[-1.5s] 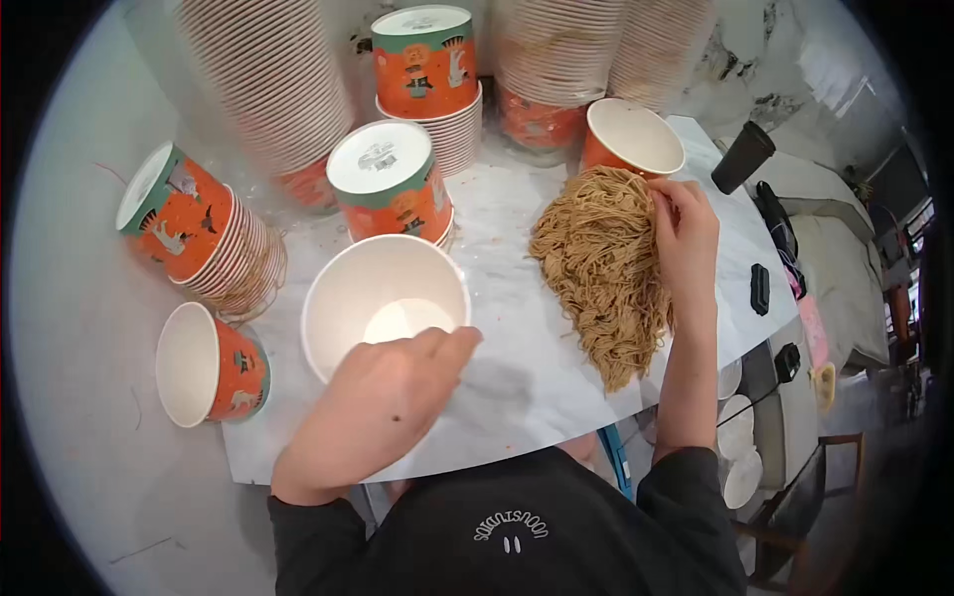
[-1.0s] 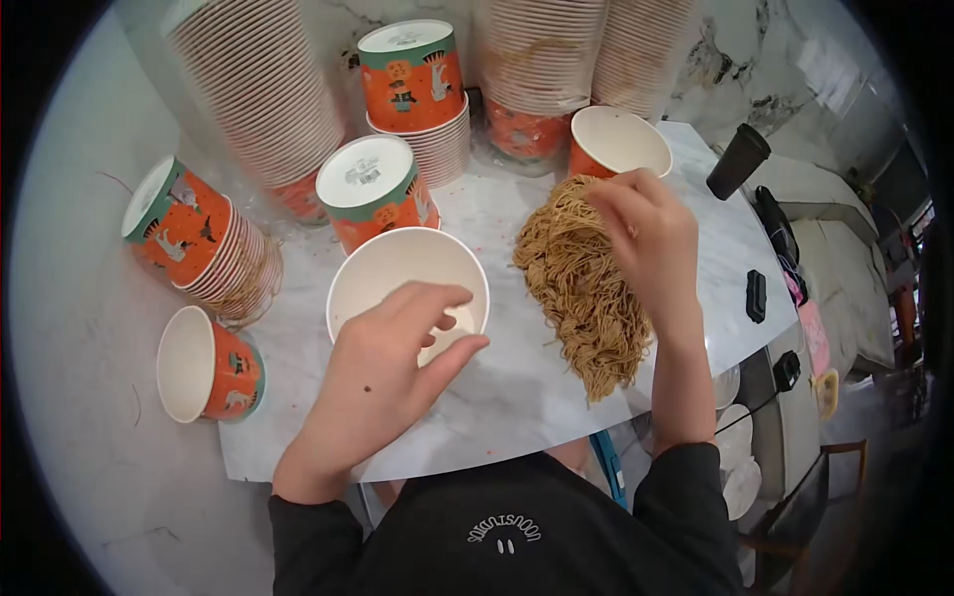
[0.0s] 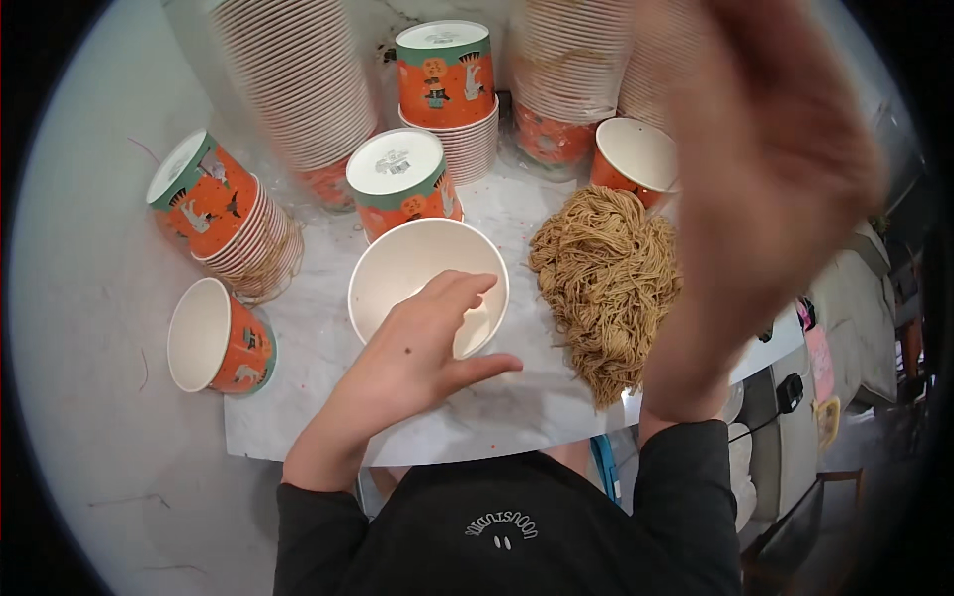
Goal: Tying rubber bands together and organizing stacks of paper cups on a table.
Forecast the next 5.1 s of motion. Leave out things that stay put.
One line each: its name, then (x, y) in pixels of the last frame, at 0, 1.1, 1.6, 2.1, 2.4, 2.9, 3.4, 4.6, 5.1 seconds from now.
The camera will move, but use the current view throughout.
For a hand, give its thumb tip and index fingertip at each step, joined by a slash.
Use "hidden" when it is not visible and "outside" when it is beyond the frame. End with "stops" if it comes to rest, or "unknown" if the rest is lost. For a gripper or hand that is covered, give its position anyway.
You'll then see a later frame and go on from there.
orange paper bucket with white inside: (428, 289) (370, 324) (358, 336) (376, 323) (398, 319) (396, 368) (440, 377) (459, 380) (468, 369)
strand of tan twine: hidden (430, 324) (424, 327) (428, 323) (458, 296) (463, 284) (456, 298) (450, 304) (467, 302)
left hand: (509, 359)/(492, 286) (402, 378)/(413, 317) (414, 344)/(419, 330) (415, 324)/(412, 325) (453, 312)/(467, 245) (457, 316)/(454, 310) (433, 297)/(438, 307) (445, 323)/(446, 299) (466, 303)/(483, 276)
right hand: (633, 41)/outside (446, 338)/(443, 325) (433, 351)/(439, 341) (445, 330)/(437, 303) (466, 298)/(463, 294) (469, 274)/(463, 278) (477, 302)/(486, 299) (463, 308)/(462, 299) (485, 304)/(483, 291)

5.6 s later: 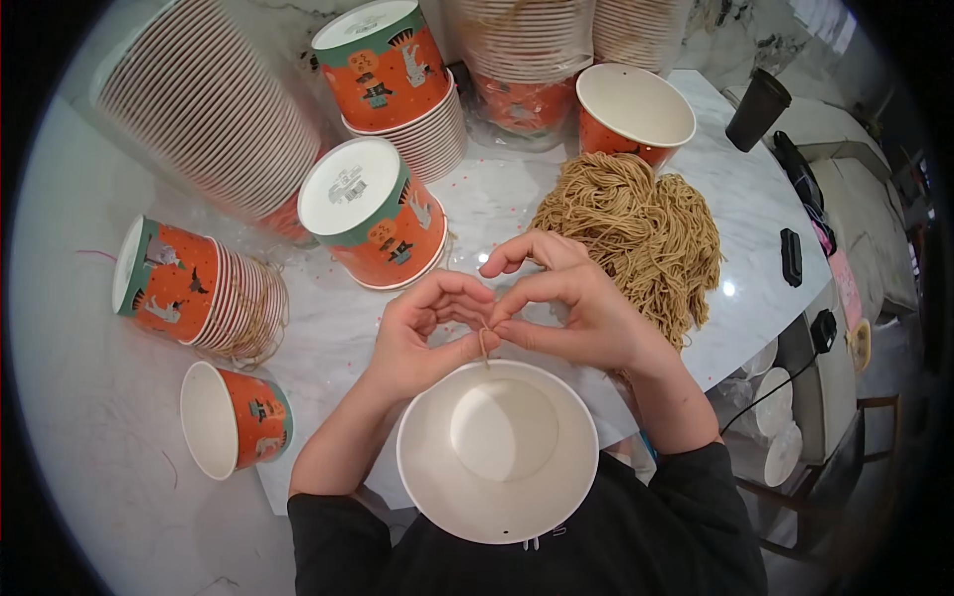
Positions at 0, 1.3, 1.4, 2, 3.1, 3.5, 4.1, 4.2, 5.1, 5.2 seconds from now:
orange paper bucket with white inside: (498, 448) (494, 449) (494, 449) (494, 442) (493, 443) (493, 442) (493, 443) (494, 442) (465, 427) (458, 423)
strand of tan twine: (484, 341) (482, 349) (481, 349) (481, 339) (475, 339) (474, 313) (493, 296) (496, 302) (455, 308) (441, 314)
left hand: (492, 339)/(483, 295) (465, 336)/(477, 342) (465, 336)/(477, 341) (472, 348)/(475, 340) (463, 342)/(466, 335) (454, 342)/(457, 335) (468, 356)/(471, 332) (470, 364)/(475, 334) (424, 336)/(425, 319) (411, 342)/(412, 324)
right hand: (506, 341)/(506, 326) (497, 357)/(500, 348) (496, 355)/(499, 347) (500, 350)/(496, 340) (499, 365)/(508, 355) (509, 374)/(512, 366) (506, 378)/(514, 369) (506, 378)/(516, 368) (527, 288)/(526, 228) (574, 224)/(557, 186)

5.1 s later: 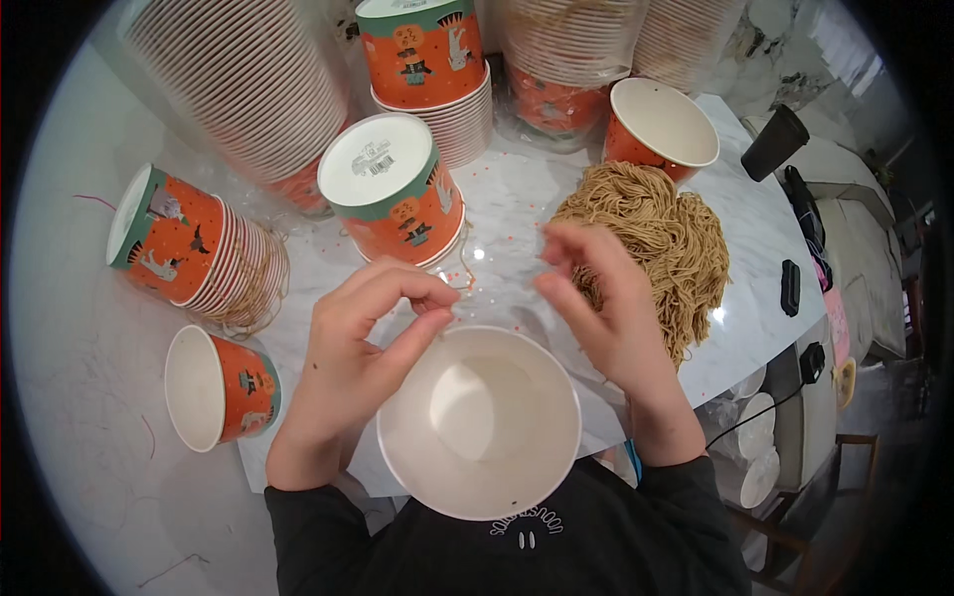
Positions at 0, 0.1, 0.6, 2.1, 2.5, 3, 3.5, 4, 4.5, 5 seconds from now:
orange paper bucket with white inside: (479, 420) (472, 415) (473, 421) (474, 386) (447, 343) (447, 343) (447, 343) (447, 343) (447, 343) (406, 370)
strand of tan twine: (474, 297) (459, 301) (483, 310) (466, 240) (440, 287) (447, 274) (449, 301) (435, 328) (434, 324) (420, 302)
left hand: (438, 322)/(443, 305) (424, 327)/(428, 308) (430, 310)/(435, 265) (445, 300)/(438, 294) (436, 307)/(442, 246) (410, 292)/(431, 260) (444, 320)/(449, 281) (423, 305)/(384, 266) (453, 398)/(418, 307) (416, 408)/(420, 345)
right hand: (546, 285)/(552, 225) (599, 227)/(582, 187) (542, 317)/(547, 310) (486, 208)/(490, 224) (461, 272)/(435, 275) (491, 264)/(469, 264) (475, 284)/(455, 281) (439, 334)/(405, 271) (461, 332)/(455, 324) (470, 404)/(465, 392)

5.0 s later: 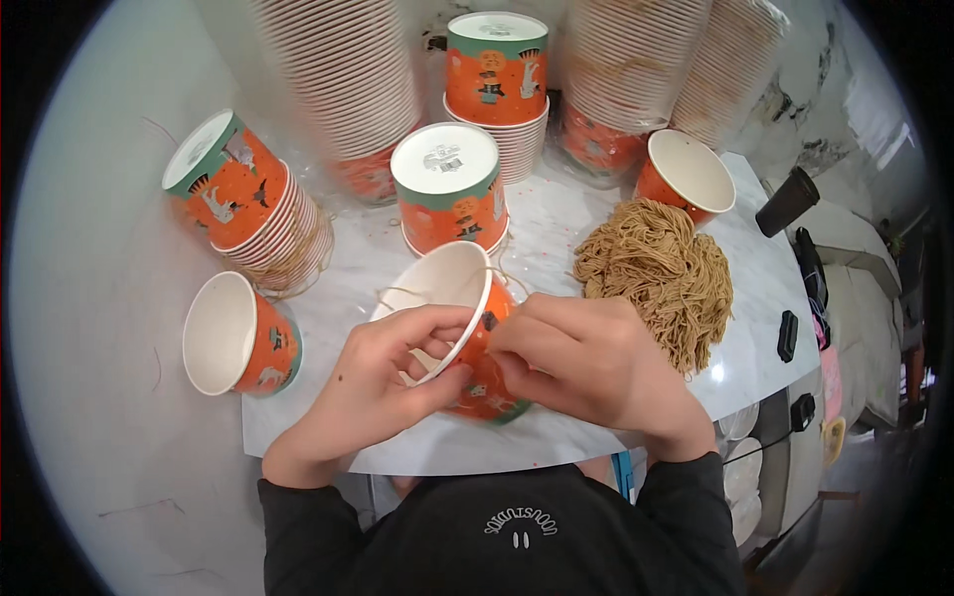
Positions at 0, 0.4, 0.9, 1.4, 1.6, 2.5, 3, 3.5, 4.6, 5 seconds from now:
orange paper bucket with white inside: (459, 331) (443, 322) (432, 320) (434, 341) (432, 342) (474, 377) (479, 370) (470, 369) (472, 367) (463, 378)
strand of tan twine: (489, 270) (437, 254) (431, 253) (421, 259) (412, 264) (455, 374) (445, 370) (416, 363) (430, 357) (426, 365)
left hand: (455, 372)/(471, 315) (461, 362)/(470, 309) (461, 358)/(472, 302) (457, 329)/(468, 322) (457, 332)/(464, 328) (470, 309)/(470, 282) (467, 265)/(462, 260) (460, 267)/(460, 269) (457, 274)/(458, 263) (461, 291)/(469, 288)
right hand: (512, 365)/(515, 348) (501, 343)/(495, 325) (499, 328)/(490, 310) (494, 333)/(480, 313) (493, 339)/(484, 319) (513, 319)/(497, 298) (488, 288)/(476, 272) (483, 288)/(473, 271) (490, 281)/(489, 266) (481, 287)/(479, 270)

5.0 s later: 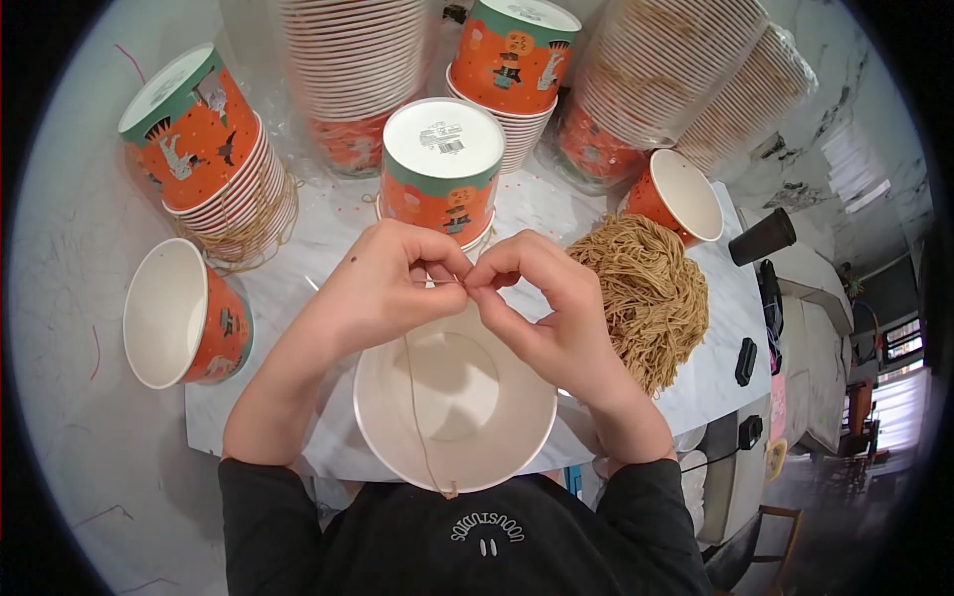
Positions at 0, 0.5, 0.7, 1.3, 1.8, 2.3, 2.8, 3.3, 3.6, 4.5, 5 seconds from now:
orange paper bucket with white inside: (455, 393) (457, 388) (455, 388) (454, 386) (454, 390) (454, 386) (462, 381) stops
strand of tan twine: (410, 372) (417, 365) (412, 366) (410, 367) (414, 368) (420, 368) (428, 361) (424, 355) (425, 350) (424, 356) (420, 357)
left hand: (455, 292)/(461, 288) (457, 273)/(460, 280) (453, 263)/(456, 273) (462, 266)/(459, 275) (458, 279)/(454, 275) (458, 274)/(451, 263) (470, 252)/(468, 248) (468, 250)/(468, 244) (468, 251)/(464, 244) (469, 263)/(441, 220) (462, 261)/(433, 211)
right hand: (483, 293)/(485, 273) (490, 293)/(490, 274) (479, 294)/(480, 276) (475, 291)/(480, 281) (472, 301)/(482, 285) (476, 292)/(484, 274) (491, 268)/(499, 250) (491, 257)/(493, 243) (484, 254)/(491, 242) (487, 264)/(498, 251) (486, 274)/(492, 260)

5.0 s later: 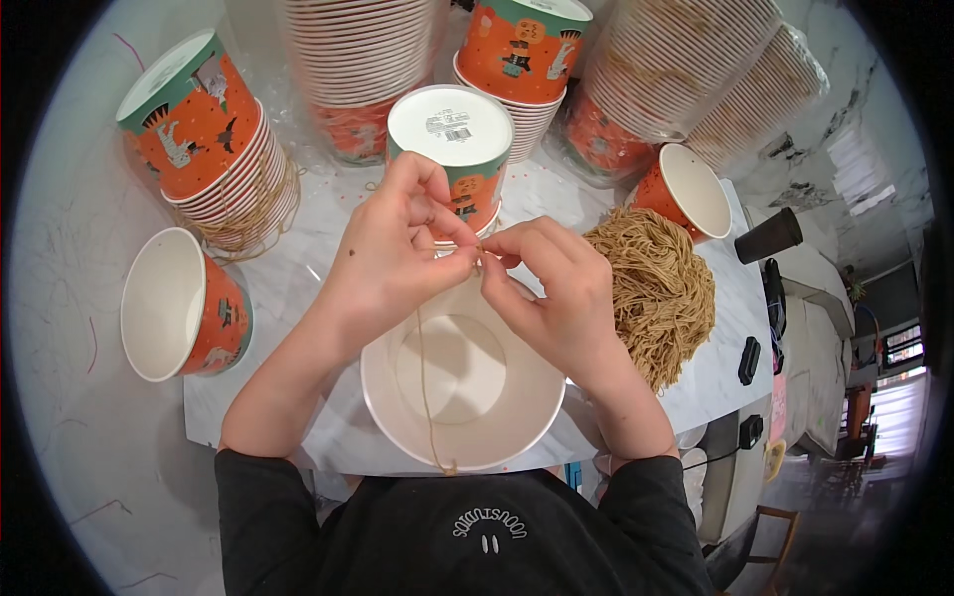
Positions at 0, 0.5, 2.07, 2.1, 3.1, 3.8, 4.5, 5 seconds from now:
orange paper bucket with white inside: (464, 370) (463, 372) (461, 385) (460, 385) (455, 387) (398, 345) (446, 101) (442, 157)
strand of tan twine: (422, 350) (427, 356) (407, 352) (406, 352) (404, 345) (393, 355) (405, 213) (450, 261)
left hand: (467, 252)/(437, 200) (477, 266)/(448, 207) (460, 235)/(448, 244) (462, 233)/(449, 242) (444, 228)/(397, 203) (291, 399)/(205, 311) (375, 248)/(369, 217) (387, 277)/(372, 230)
right hand: (491, 266)/(498, 252) (502, 263)/(508, 258) (492, 281)/(497, 273) (494, 283)/(499, 276) (487, 284)/(490, 271) (487, 308)/(473, 309) (513, 159)/(539, 109) (671, 185)/(681, 184)

